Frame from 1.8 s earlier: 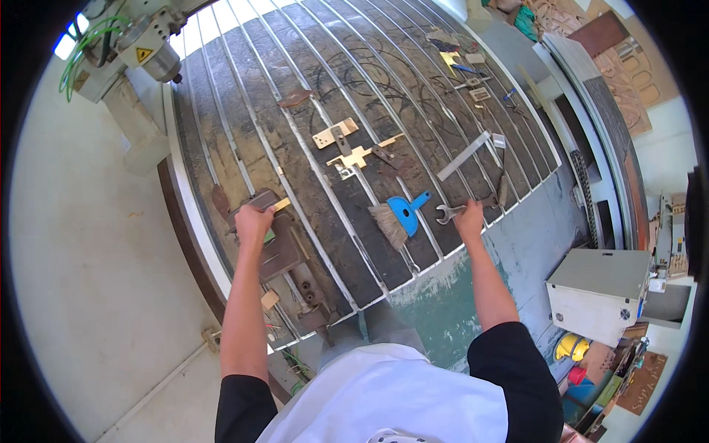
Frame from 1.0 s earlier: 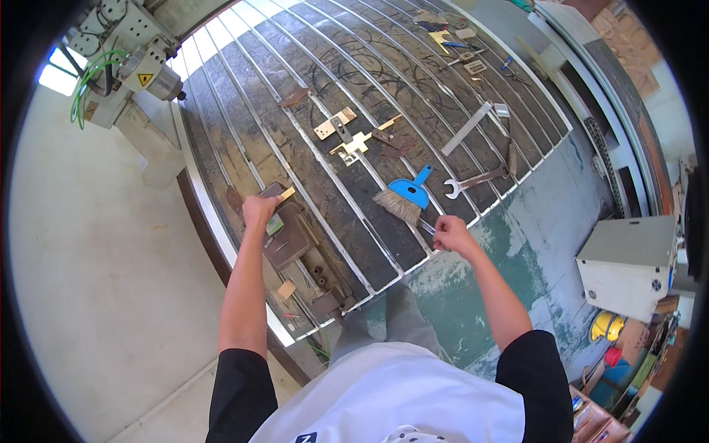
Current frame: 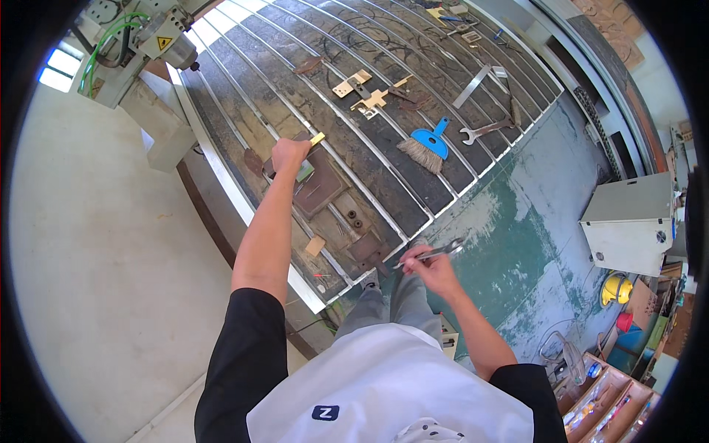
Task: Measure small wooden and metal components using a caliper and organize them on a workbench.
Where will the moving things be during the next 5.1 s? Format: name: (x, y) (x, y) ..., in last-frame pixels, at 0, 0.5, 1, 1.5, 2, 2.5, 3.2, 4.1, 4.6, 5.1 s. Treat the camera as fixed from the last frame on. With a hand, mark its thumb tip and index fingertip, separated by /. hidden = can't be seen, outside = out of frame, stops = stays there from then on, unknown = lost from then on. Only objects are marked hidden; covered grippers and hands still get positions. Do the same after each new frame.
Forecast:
silver open-ended wrench: (430, 254) (405, 283) (406, 259) (377, 286) (375, 288) (370, 292) (419, 287) (411, 257) stops
left hand: (305, 146)/(292, 149) (304, 147)/(293, 149) (305, 147)/(293, 150) (307, 147)/(292, 151) (310, 144)/(299, 154) (309, 146)/(301, 157) (304, 155)/(301, 155) (251, 206)/(249, 195) (347, 253)/(343, 242) (410, 266)/(409, 255)
right hand: (407, 260)/(406, 259) (389, 278)/(390, 275) (401, 256)/(404, 250) (370, 290)/(371, 287) (363, 290)/(366, 291) (357, 295)/(358, 300) (406, 293)/(409, 291) (418, 266)/(422, 264) (423, 258)/(435, 255) (425, 258)/(430, 257)

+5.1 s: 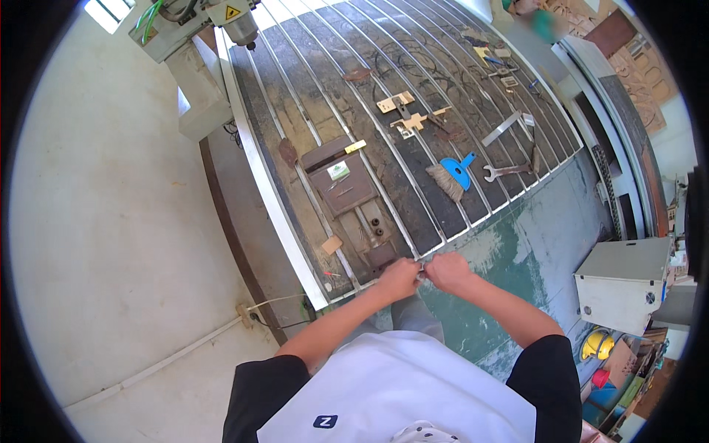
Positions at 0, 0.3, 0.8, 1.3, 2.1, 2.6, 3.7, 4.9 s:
silver open-ended wrench: (422, 271) (431, 263) (433, 261) (431, 263) (459, 288) (431, 300) hidden (385, 171)
left hand: (419, 281)/(419, 270) (442, 275)/(432, 271) (435, 272)/(432, 271) (432, 268)/(429, 262) (340, 159)/(335, 157) (338, 154)/(332, 156) (335, 154)/(336, 144) (339, 199)/(332, 191)
right hand: (434, 275)/(438, 276) (443, 267)/(446, 265) (441, 270)/(444, 265) (438, 264)/(439, 260) (459, 300)/(467, 309) (440, 301)/(445, 301) (436, 294)/(440, 296) (391, 180)/(387, 189)

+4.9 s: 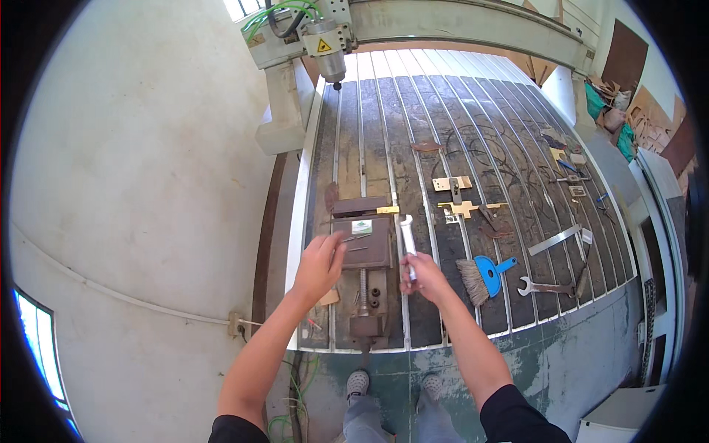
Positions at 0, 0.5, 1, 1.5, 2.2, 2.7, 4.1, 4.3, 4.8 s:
silver open-ended wrench: (410, 246) (415, 373) (387, 370) (378, 368) hidden hidden (368, 389) (354, 394) (447, 331)
left hand: (342, 248)/(340, 238) (307, 352)/(302, 349) (340, 362)/(345, 349) (383, 377)/(391, 365) (415, 386)/(420, 377) (419, 384)/(418, 378) (301, 321)/(315, 299) (294, 333)/(304, 312) (431, 347)/(429, 340)
right hand: (411, 257)/(405, 265) (434, 385)/(437, 381) (398, 380)/(398, 374) (391, 374)/(395, 369) (406, 371)/(410, 374) (409, 376)/(411, 376) (381, 417)/(388, 414) (361, 426)/(367, 426) outside

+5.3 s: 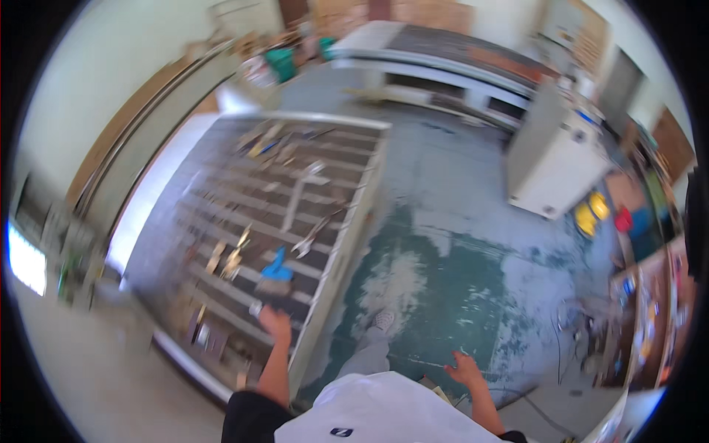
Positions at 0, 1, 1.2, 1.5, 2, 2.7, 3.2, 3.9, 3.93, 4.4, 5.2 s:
left hand: (281, 311)/(273, 308) (505, 257)/(506, 259) (524, 258)/(525, 260) (535, 249)/(534, 250) (563, 228)/(560, 224) (586, 216)/(584, 217) (603, 188)/(601, 189) (609, 174)/(608, 175) (609, 175)/(608, 176) (620, 190)/(620, 190) (613, 210)/(612, 211)
right hand: (445, 366)/(454, 350) (525, 372)/(523, 377) (545, 368)/(541, 373) (562, 353)/(558, 358) (592, 317)/(590, 319) (619, 271)/(619, 272) (618, 245)/(617, 247) (620, 225)/(618, 228) (621, 226)/(620, 229) (620, 261)/(618, 261) (634, 280)/(632, 280)

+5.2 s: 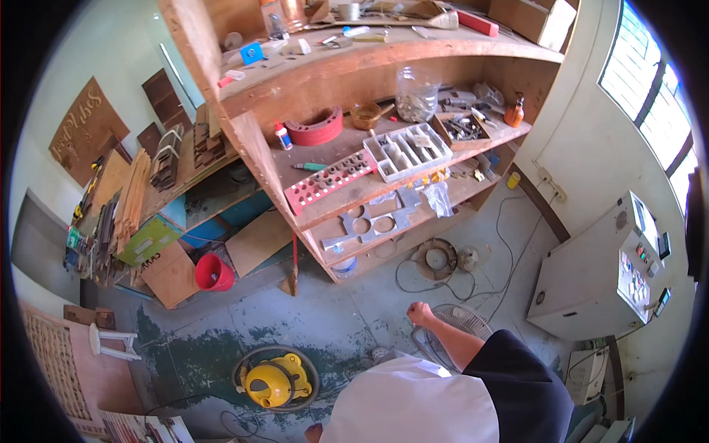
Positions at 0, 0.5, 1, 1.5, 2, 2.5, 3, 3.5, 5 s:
left hand: (318, 422)/(321, 423) (300, 406)/(301, 405) (305, 425)/(307, 425) outside outside/(315, 441) (317, 421)/(318, 421) (336, 358)/(336, 358) (330, 383)/(331, 383) outside
right hand: (410, 309)/(410, 314) (428, 336)/(430, 343) (423, 348)/(421, 353) (435, 389)/(435, 391) (437, 388)/(436, 390) (446, 387)/(445, 388) (462, 363)/(460, 365) (452, 337)/(451, 339) (298, 334)/(300, 334)

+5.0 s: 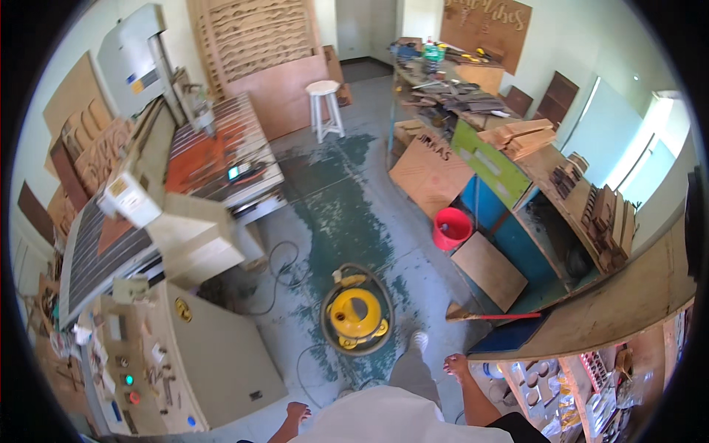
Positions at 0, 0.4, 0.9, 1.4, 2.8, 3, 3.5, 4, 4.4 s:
thin steel ruler: hidden hidden (456, 89) (456, 89) (504, 60) (518, 32) (567, 195) (521, 358) (508, 420)
left hand: (306, 405)/(309, 407) (361, 331)/(359, 331) (369, 312)/(368, 314) (338, 225)/(338, 225) (350, 192)/(350, 193) (373, 173)/(376, 174) (432, 197)/(435, 200) (504, 339)/(510, 348) (502, 423)/(498, 423)
right hand: (446, 359)/(444, 360) (476, 308)/(474, 310) (451, 230)/(451, 231) (416, 103)/(416, 104) (509, 48)/(513, 53) (518, 26)/(520, 29) (584, 189)/(582, 192) (526, 364)/(529, 365) (505, 424)/(510, 435)

